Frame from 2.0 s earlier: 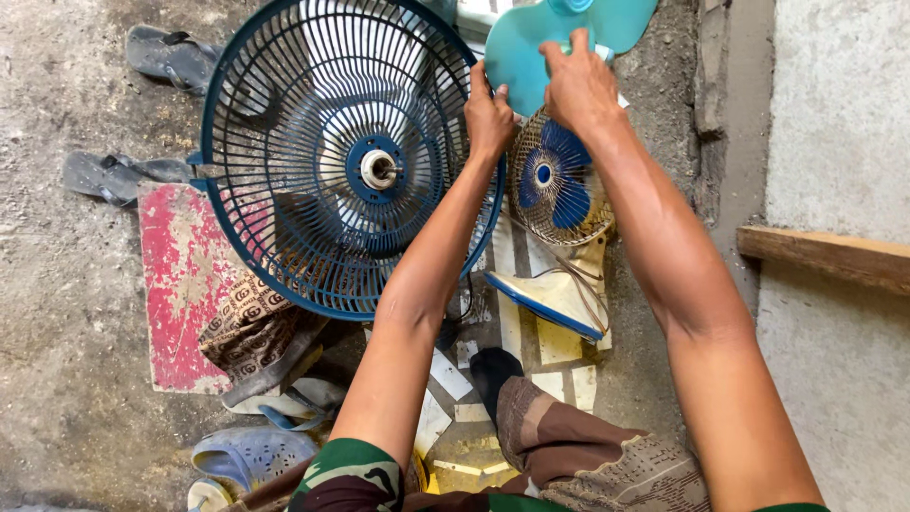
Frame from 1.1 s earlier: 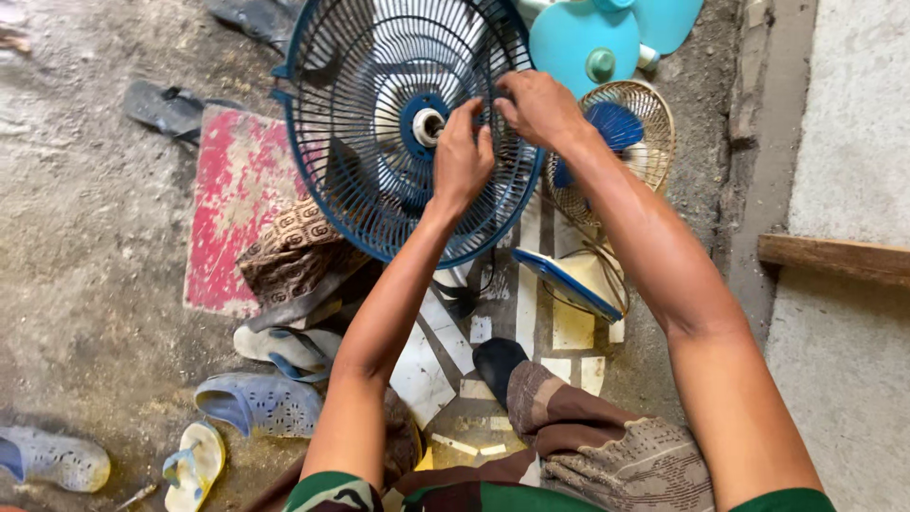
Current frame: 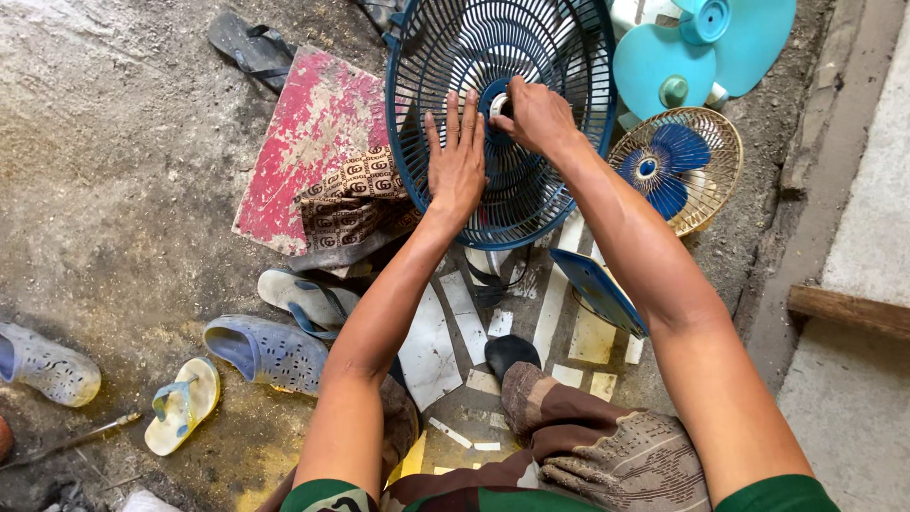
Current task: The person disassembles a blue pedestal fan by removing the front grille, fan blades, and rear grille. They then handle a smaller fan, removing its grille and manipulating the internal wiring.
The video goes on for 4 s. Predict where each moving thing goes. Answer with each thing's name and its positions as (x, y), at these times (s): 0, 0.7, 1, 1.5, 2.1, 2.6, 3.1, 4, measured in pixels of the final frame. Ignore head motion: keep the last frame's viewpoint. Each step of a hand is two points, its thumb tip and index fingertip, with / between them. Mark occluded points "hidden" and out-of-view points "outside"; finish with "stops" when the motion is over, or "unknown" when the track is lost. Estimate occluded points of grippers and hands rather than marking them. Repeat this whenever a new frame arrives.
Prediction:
left hand: (480, 171)/(479, 113) (477, 164)/(482, 113) (477, 155)/(480, 111) stops
right hand: (495, 120)/(520, 98) (501, 121)/(521, 95) (507, 132)/(519, 97) (493, 128)/(525, 94) (498, 126)/(504, 98) (501, 127)/(523, 100) (503, 138)/(504, 97) (506, 138)/(513, 90)

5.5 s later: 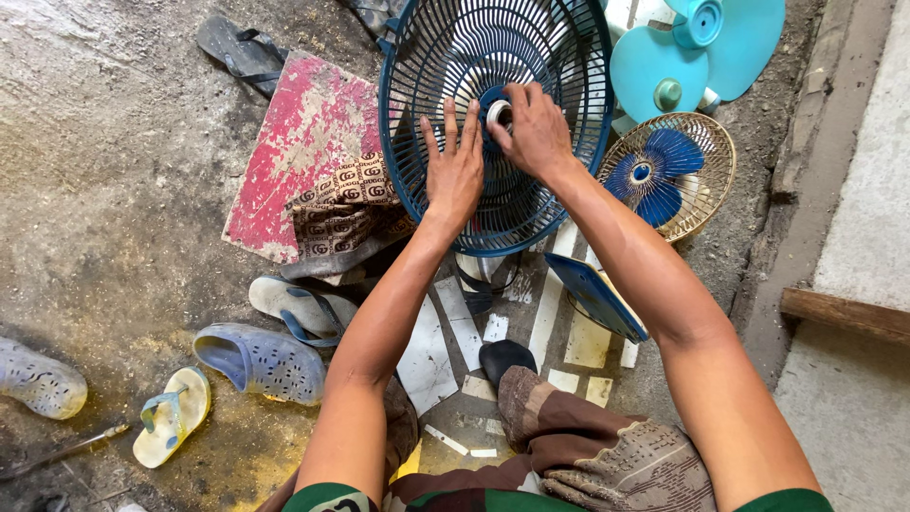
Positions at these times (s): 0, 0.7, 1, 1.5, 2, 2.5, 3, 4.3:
large blue rear fan grille: (496, 111) (496, 111) (496, 111) (496, 111) (496, 111) (497, 112) (498, 113) (619, 127)
white plastic lock nut: (500, 117) (501, 117) (500, 116) (500, 114) (505, 114) (515, 122) (523, 130) (644, 126)
left hand: (471, 158)/(476, 115) (468, 157)/(475, 114) (471, 156)/(476, 114) (472, 156)/(477, 114) (471, 158)/(476, 117) (487, 164)/(479, 118) (415, 123)/(405, 90) (597, 67)/(607, 31)
right hand: (496, 127)/(511, 94) (498, 135)/(505, 106) (502, 130)/(495, 121) (505, 135)/(493, 119) (497, 124)/(493, 114) (535, 128)/(534, 102) (512, 129)/(531, 115) (593, 133)/(604, 107)

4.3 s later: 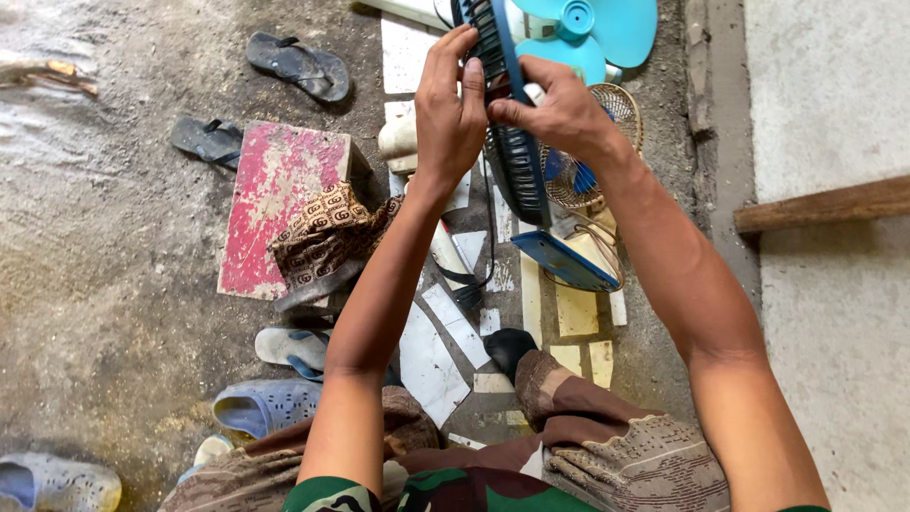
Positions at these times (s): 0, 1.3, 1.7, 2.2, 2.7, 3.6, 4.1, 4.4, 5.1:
large blue rear fan grille: (506, 100) outside outside outside (609, 22) stops
white plastic lock nut: (533, 94) outside hidden hidden hidden (611, 82) (614, 70) stops
small cream and blue desk fan: (583, 192) (583, 192) (583, 192) (583, 192) (583, 192) (587, 196) (590, 199) (580, 206) (576, 209)
small cream wire front grille: (586, 149) (586, 149) (586, 149) (586, 149) (586, 149) (583, 148) (583, 153) (569, 160) (566, 167)
left hand: (473, 56)/(472, 25) (605, 41)/outside (576, 54)/(556, 3) (573, 104)/(544, 63) (571, 123)/(554, 90) (577, 168)/(563, 170) (577, 175)/(555, 175) (565, 184)/(542, 186) (598, 160)/(562, 114)
right hand: (489, 112)/(496, 89) outside (599, 50)/(610, 43) (597, 89)/(599, 86) (595, 108)/(597, 95) (593, 98)/(624, 67) (610, 103)/(616, 113) (593, 115)/(595, 119) (581, 120)/(584, 123)

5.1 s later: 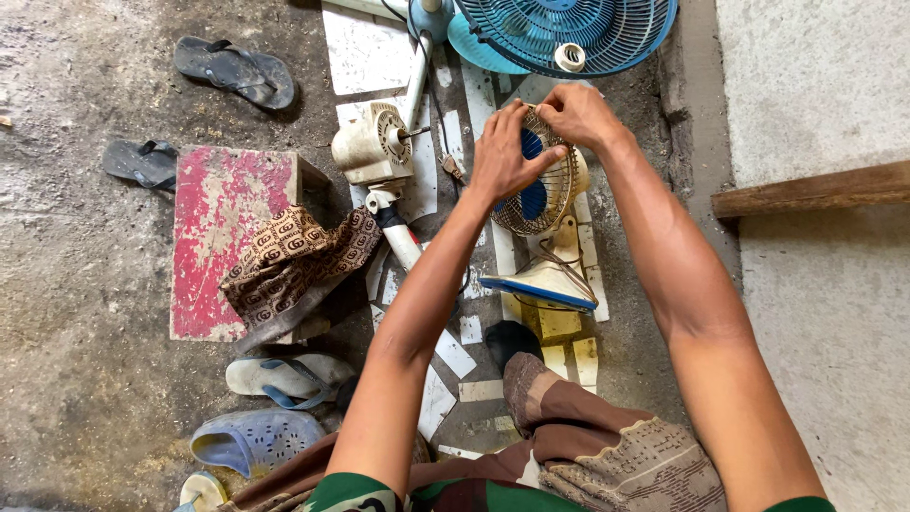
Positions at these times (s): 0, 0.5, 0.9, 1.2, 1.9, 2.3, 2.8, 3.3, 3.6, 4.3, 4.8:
small cream and blue desk fan: (542, 213) (544, 212) (545, 213) (544, 213) (543, 214) (545, 212) (544, 214) (543, 215) (546, 214) (545, 216) (538, 188)
small cream wire front grille: (528, 171) (530, 169) (531, 170) (527, 174) (527, 174) (529, 172) (528, 176) (527, 175) (528, 175) (523, 178) (501, 155)
left hand: (563, 152)/(521, 103) (557, 158)/(529, 114) (552, 155)/(527, 113) (553, 155)/(527, 110) (550, 160)/(513, 119) (553, 159)/(515, 119) (556, 164)/(518, 117) (554, 167)/(514, 123) (556, 166)/(513, 121) (546, 171)/(517, 130) (515, 125)/(472, 103)
right hand: (542, 107)/(546, 109) (542, 98)/(544, 114) (542, 98)/(545, 110) (541, 99)/(544, 110) (542, 99)/(550, 101) (544, 103)/(543, 110) (534, 101)/(542, 113) (535, 98)/(541, 118) (534, 99)/(539, 107) (549, 112)/(552, 118) (538, 130)/(534, 100)

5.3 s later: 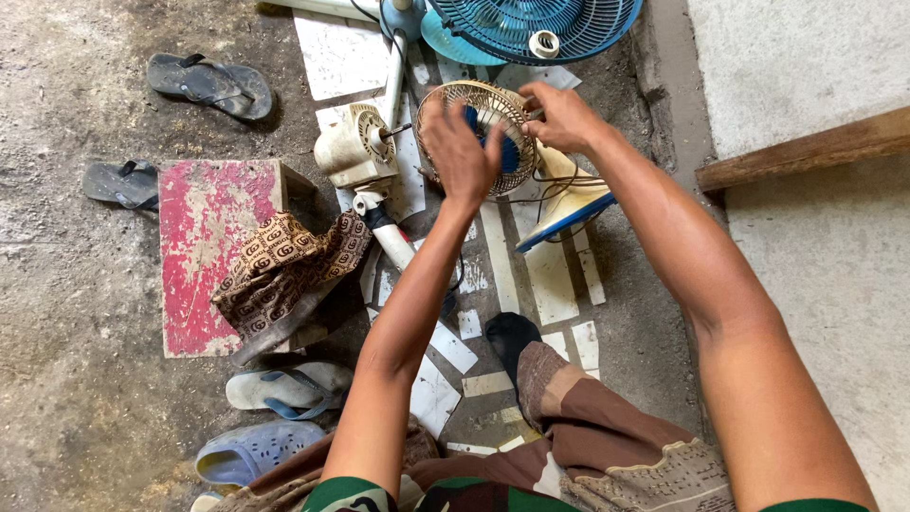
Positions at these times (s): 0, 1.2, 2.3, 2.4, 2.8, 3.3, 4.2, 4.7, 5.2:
small cream and blue desk fan: (518, 164) (518, 163) (518, 166) (517, 166) (517, 165) (515, 164) (515, 153) (516, 142) (516, 145)
left hand: (505, 122)/(458, 99) (537, 165)/(517, 128) (543, 158)/(512, 131) (542, 161)/(512, 133) (541, 164)/(511, 136) (532, 169)/(510, 137) (523, 158)/(503, 106) (525, 146)/(494, 98) (518, 166)/(535, 133)
right hand: (522, 128)/(519, 91) (528, 138)/(526, 103) (534, 130)/(530, 107) (533, 127)/(527, 104) (531, 136)/(528, 107) (536, 161)/(531, 99) (528, 150)/(534, 115) (538, 148)/(535, 135) (537, 139)/(531, 125)

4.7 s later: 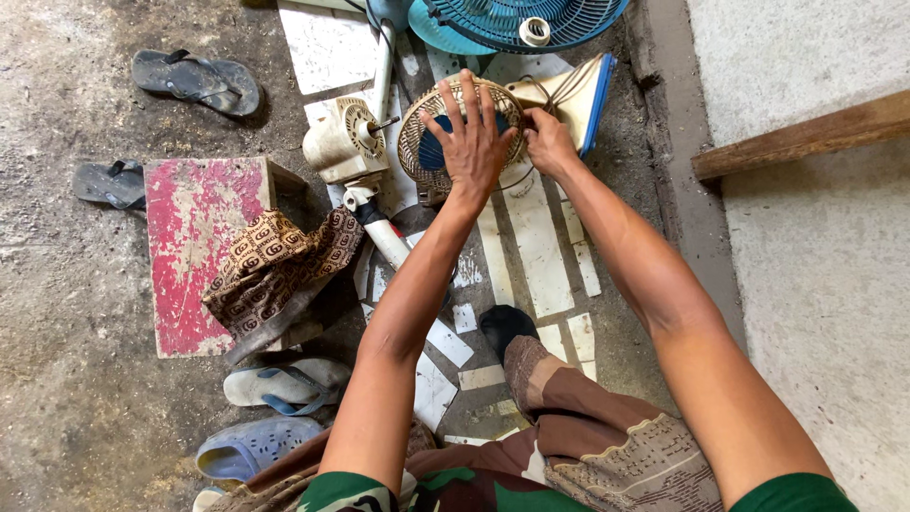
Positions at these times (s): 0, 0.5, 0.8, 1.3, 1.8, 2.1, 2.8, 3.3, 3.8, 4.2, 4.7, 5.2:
small cream wire front grille: (461, 135) (461, 141) (461, 142) (461, 146) (462, 142) (466, 140) (476, 152) (473, 150) (475, 155) (476, 137) (482, 119) (476, 83)
left hand: (515, 132)/(480, 82) (508, 152)/(525, 118) (515, 158)/(527, 115) (522, 151)/(523, 124) (518, 157)/(527, 126) (516, 153)/(503, 116) (450, 129)/(442, 129) (443, 116)/(436, 129) (431, 116)/(426, 128) (432, 122)/(420, 119) (418, 121)/(409, 105) (419, 112)/(394, 86)
right hand: (530, 133)/(526, 120) (528, 124)/(522, 110) (526, 122)/(520, 115) (532, 126)/(523, 120) (531, 119)/(529, 105) (524, 102)/(529, 108) (512, 113)/(516, 138) (514, 107)/(518, 137) (510, 116)/(507, 139) (522, 98)/(519, 112) (546, 67)/(543, 85) (561, 38)/(554, 58)

